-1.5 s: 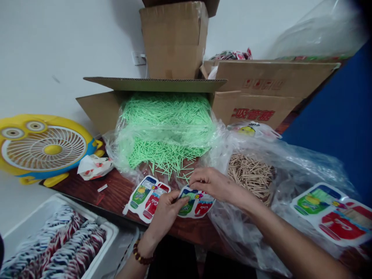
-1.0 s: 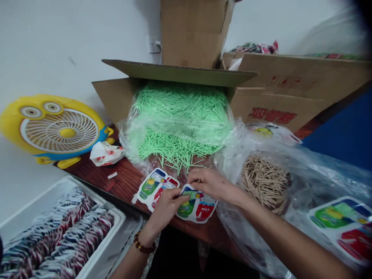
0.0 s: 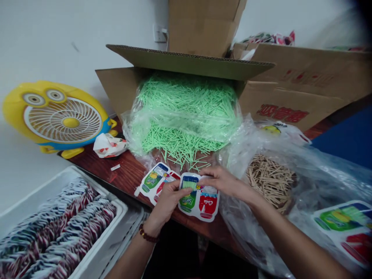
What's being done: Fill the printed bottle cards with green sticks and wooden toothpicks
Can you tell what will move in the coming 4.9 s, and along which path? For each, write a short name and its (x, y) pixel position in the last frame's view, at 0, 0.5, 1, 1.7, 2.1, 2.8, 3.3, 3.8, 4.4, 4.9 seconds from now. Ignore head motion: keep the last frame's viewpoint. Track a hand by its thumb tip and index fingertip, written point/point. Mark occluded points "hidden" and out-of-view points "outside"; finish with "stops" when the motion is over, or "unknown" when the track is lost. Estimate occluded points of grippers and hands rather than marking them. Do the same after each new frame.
printed soda bottle pouch: (199, 197) (206, 198) (203, 197) (215, 214) (231, 223) (247, 237) (245, 237) (242, 234) (245, 236) (248, 238)
bunch of tan wooden sticks: hidden hidden hidden hidden hidden hidden hidden (284, 190) (281, 195) (282, 201)
left hand: (192, 190)/(193, 186) (198, 192)/(200, 188) (196, 192)/(198, 188) (217, 198)/(212, 194) (235, 213)/(231, 212) (250, 227)/(247, 230) (250, 227)/(244, 227) (245, 224)/(241, 226) (249, 225)/(244, 227) (253, 227)/(247, 229)
right hand: (198, 182)/(198, 183) (205, 177)/(204, 179) (201, 173)/(201, 179) (220, 193)/(216, 192) (238, 205)/(238, 209) (283, 198)/(278, 202) (270, 190)/(264, 190) (283, 185)/(272, 185) (281, 192)/(274, 193) (278, 201)/(271, 197)

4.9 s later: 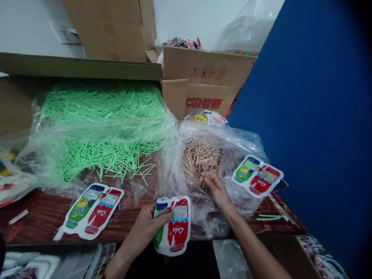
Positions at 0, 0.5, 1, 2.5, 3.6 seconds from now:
printed soda bottle pouch: (173, 226) (179, 221) (180, 224) (174, 203) (193, 199)
bunch of tan wooden sticks: (208, 177) (212, 173) (199, 179) (184, 192) (197, 188)
left hand: (175, 214)/(174, 217) (180, 209)/(181, 211) (183, 210)/(183, 211) (177, 195)/(177, 194) (189, 196)/(186, 191)
right hand: (204, 178)/(201, 176) (214, 166)/(212, 165) (201, 171)/(199, 170) (183, 198)/(180, 186) (199, 195)/(196, 191)

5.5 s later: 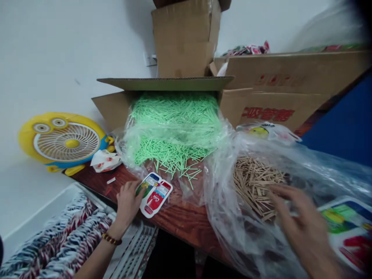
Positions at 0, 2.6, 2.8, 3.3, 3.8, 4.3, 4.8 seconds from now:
printed soda bottle pouch: (153, 195) (149, 193) (150, 194) (148, 193) (147, 192) (143, 191) (142, 188)
bunch of green sticks: hidden (171, 154) (174, 162) (176, 167) (183, 164) (188, 167) (188, 178)
left hand: (145, 187)/(144, 182) (142, 183)/(142, 182) (143, 182)/(142, 182) (143, 180)/(141, 184) (142, 180)/(140, 183) (142, 177)/(140, 179) (141, 174)/(141, 175)
right hand: (248, 194)/(244, 187) (168, 158)/(169, 161) (170, 166)/(170, 165) (171, 171)/(169, 172) (180, 169)/(177, 169) (190, 169)/(186, 169) (184, 181)/(182, 180)

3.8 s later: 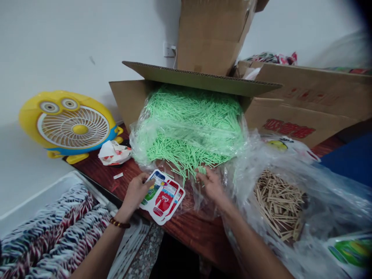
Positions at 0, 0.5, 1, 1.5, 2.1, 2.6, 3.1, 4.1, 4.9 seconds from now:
printed soda bottle pouch: (160, 196) (157, 195) (157, 192) (191, 226) (197, 249) (209, 254) (223, 268) (230, 268) (231, 242)
bunch of green sticks: (201, 170) (204, 174) (207, 187) (219, 192) (217, 195) (218, 212) (229, 215) (246, 224) (223, 224)
left hand: (154, 181)/(152, 184) (155, 178)/(151, 180) (155, 175)/(154, 176) (189, 199)/(184, 201) (193, 216)/(188, 217) (207, 221)/(200, 224) (213, 226)/(211, 234) (215, 224)/(213, 229) (216, 215)/(216, 218)
right hand: (197, 176)/(193, 175) (206, 176)/(201, 175) (203, 189)/(200, 188) (218, 189)/(214, 186) (212, 195)/(209, 196) (215, 217)/(215, 223) (229, 220)/(229, 227) (256, 221)/(240, 200) (237, 229)/(225, 203)

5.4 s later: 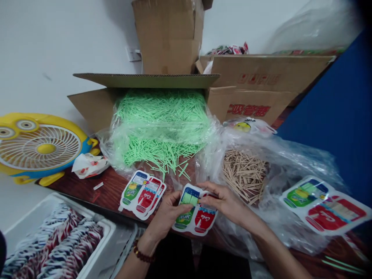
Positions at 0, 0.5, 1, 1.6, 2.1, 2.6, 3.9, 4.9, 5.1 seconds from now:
printed soda bottle pouch: (195, 210) (201, 210) (204, 223) (213, 226) (214, 228) (217, 233) (214, 237) (215, 238) (218, 236)
left hand: (193, 206)/(193, 198) (198, 207)/(197, 201) (208, 210)/(203, 203) (218, 214)/(216, 217) (223, 217)/(217, 215) (226, 222)/(222, 226) (220, 224)/(215, 226) (221, 224)/(217, 227) (225, 223)/(221, 227)
right hand: (201, 200)/(195, 190) (205, 199)/(206, 204) (211, 204)/(211, 207) (225, 202)/(228, 211) (223, 208)/(225, 213) (239, 185)/(239, 186) (245, 186)/(242, 185) (250, 183)/(246, 183) (252, 178)/(249, 180)

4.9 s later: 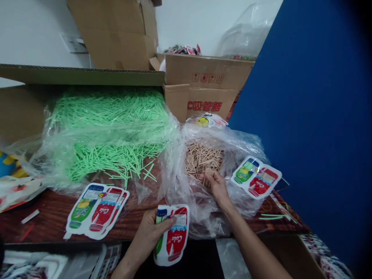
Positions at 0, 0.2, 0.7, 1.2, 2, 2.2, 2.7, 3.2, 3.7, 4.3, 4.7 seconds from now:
printed soda bottle pouch: (172, 234) (175, 231) (180, 227) (186, 228) (182, 226) (179, 220) (176, 211) (176, 208) (176, 207) (176, 214) (169, 227)
bunch of tan wooden sticks: (207, 177) (208, 175) (210, 171) (210, 181) (199, 190) (193, 198) (183, 202) (184, 197) (185, 197) (186, 204) (179, 213)
left hand: (177, 218)/(175, 222) (181, 216)/(178, 221) (185, 213)/(184, 215) (189, 214)/(189, 217) (187, 213)/(187, 213) (185, 208)/(185, 205) (179, 199)/(180, 198) (177, 201)/(174, 198) (182, 201)/(181, 199) (182, 207)/(180, 212) (176, 216)/(176, 215)
right hand: (206, 172)/(204, 173) (206, 168)/(206, 170) (213, 164)/(212, 165) (213, 170)/(211, 170) (198, 184)/(196, 183) (191, 191)/(188, 189) (189, 192)/(183, 183) (182, 202)/(180, 193) (183, 206)/(180, 197) (190, 199)/(185, 199) (174, 206)/(171, 204)

